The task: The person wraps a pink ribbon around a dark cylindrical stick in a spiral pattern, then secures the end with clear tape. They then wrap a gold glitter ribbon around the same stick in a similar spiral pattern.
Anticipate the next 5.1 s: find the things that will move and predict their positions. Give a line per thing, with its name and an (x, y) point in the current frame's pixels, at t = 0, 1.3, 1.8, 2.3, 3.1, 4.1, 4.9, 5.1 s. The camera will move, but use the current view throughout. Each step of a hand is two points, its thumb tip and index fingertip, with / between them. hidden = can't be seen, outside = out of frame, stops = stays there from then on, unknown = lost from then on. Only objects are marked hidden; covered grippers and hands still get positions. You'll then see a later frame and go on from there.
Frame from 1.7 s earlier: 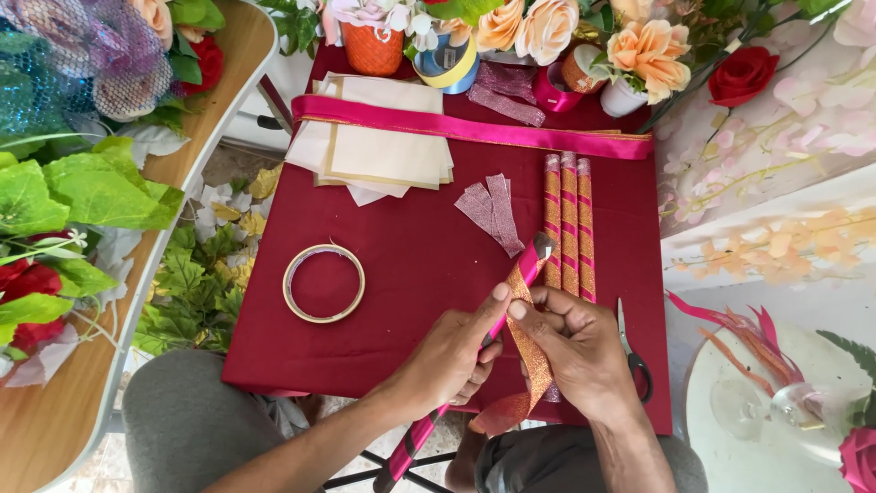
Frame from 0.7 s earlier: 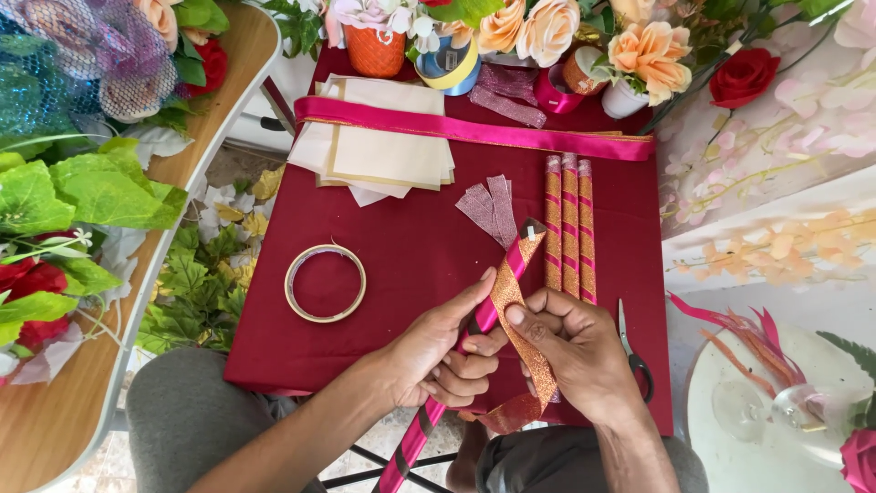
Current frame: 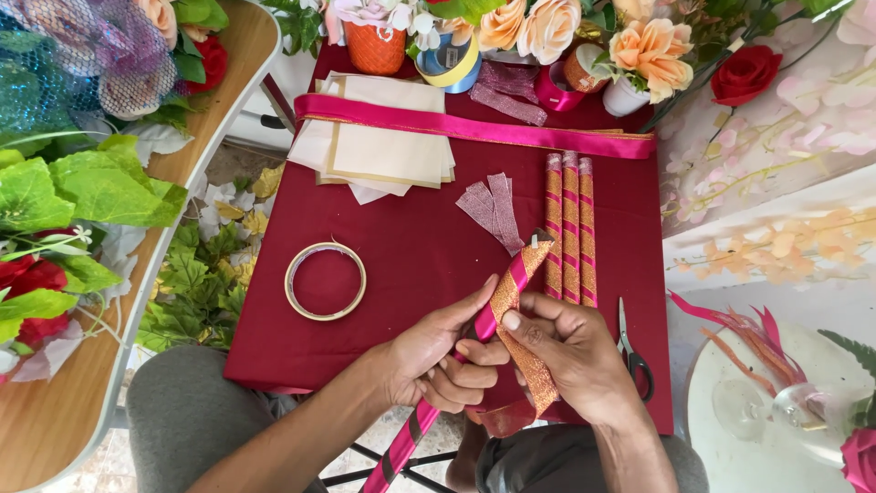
dark stick wrapped in pink ribbon: (454, 367) (465, 343) (469, 349) (470, 352) (469, 327) (472, 340) (491, 322) (490, 324)
gold glitter ribbon: (526, 356) (521, 339) (525, 344) (523, 346) (519, 334) (519, 343) (529, 330) (528, 330)
left hand: (489, 279)/(462, 351) (486, 264)/(466, 335) (491, 272)/(470, 342) (496, 277)/(471, 350) (485, 267)/(466, 334) (490, 274)/(463, 342) (501, 278)/(488, 352) (509, 286)/(479, 351)
right hand: (505, 321)/(492, 309) (510, 310)/(512, 331) (508, 312)/(514, 335) (508, 319)/(497, 331) (509, 309)/(504, 324) (503, 316)/(505, 321) (517, 307)/(505, 305) (518, 306)/(510, 315)

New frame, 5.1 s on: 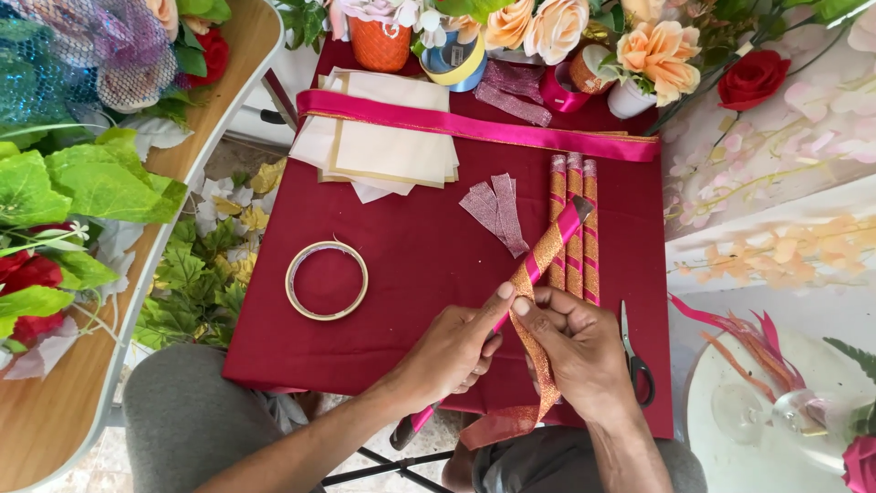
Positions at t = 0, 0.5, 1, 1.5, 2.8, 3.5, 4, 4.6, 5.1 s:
dark stick wrapped in pink ribbon: (491, 323) (478, 314) (481, 326) (479, 331) (487, 307) (491, 318) (509, 303) (493, 294) (492, 299)
gold glitter ribbon: (528, 330) (519, 328) (517, 330) (514, 334) (515, 316) (511, 322) (522, 307) (510, 302) (508, 298)
left hand: (511, 285)/(479, 350) (491, 261)/(465, 331) (496, 270)/(468, 340) (495, 278)/(463, 346) (493, 265)/(471, 335) (497, 278)/(467, 344) (500, 279)/(487, 354) (491, 264)/(469, 333) (490, 267)/(471, 333)
right hand: (519, 305)/(511, 314) (513, 311)/(509, 323) (508, 313)/(510, 333) (505, 320)/(491, 322) (512, 311)/(514, 328) (508, 318)/(496, 302) (520, 306)/(511, 304) (509, 310)/(515, 329) (512, 309)/(511, 328)

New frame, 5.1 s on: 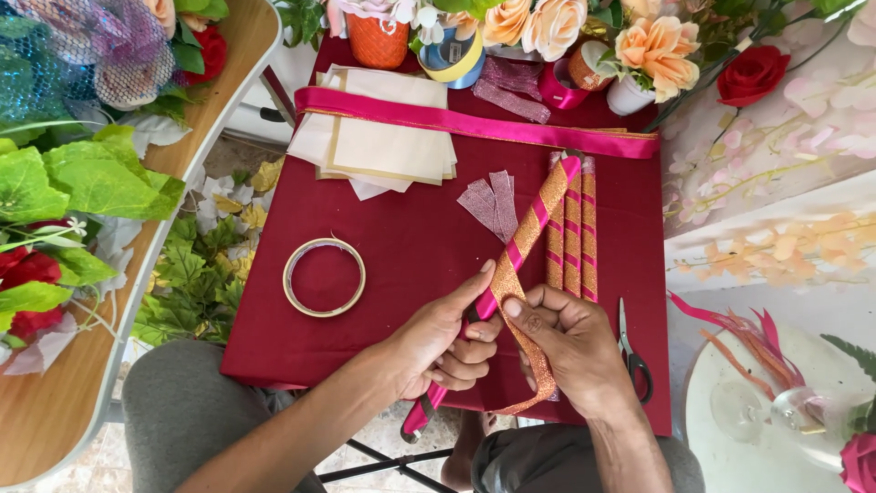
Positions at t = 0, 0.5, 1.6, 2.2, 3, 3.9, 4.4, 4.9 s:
dark stick wrapped in pink ribbon: (490, 296) (499, 305) (497, 281) (504, 292) (512, 286) (511, 278) (516, 283) (526, 270)
left hand: (488, 264)/(469, 330) (496, 273)/(464, 339) (489, 262)/(468, 331) (494, 274)/(464, 340) (507, 281)/(475, 347) (496, 272)/(470, 340) (499, 275)/(469, 345) (504, 280)/(470, 342)
right hand: (510, 306)/(509, 325) (505, 317)/(492, 316) (509, 306)/(508, 324) (505, 313)/(503, 310) (511, 306)/(504, 303) (507, 313)/(513, 329) (505, 318)/(495, 313) (510, 305)/(509, 310)

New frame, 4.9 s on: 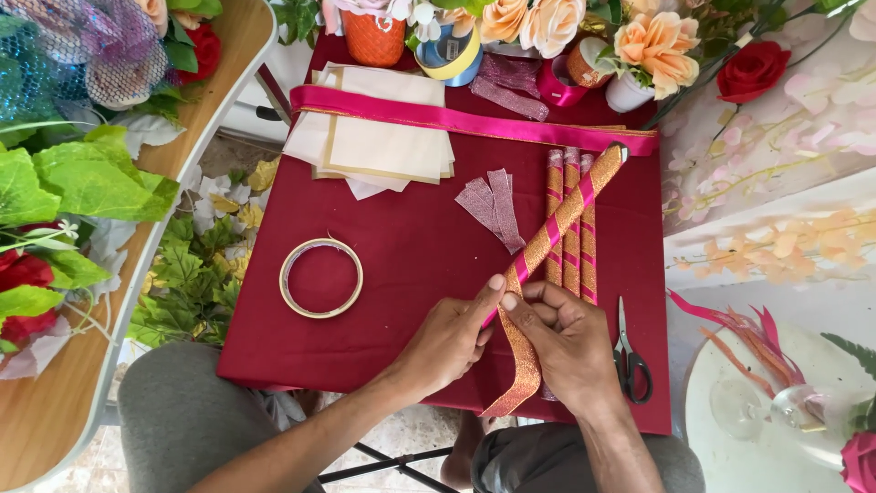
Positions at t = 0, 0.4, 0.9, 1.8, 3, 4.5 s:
dark stick wrapped in pink ribbon: (521, 267) (512, 259) (514, 263) (532, 258) (530, 256) (520, 242)
left hand: (500, 278)/(466, 340) (489, 263)/(465, 327) (491, 266)/(464, 330) (502, 278)/(470, 340) (495, 270)/(461, 336) (487, 259)/(464, 330)

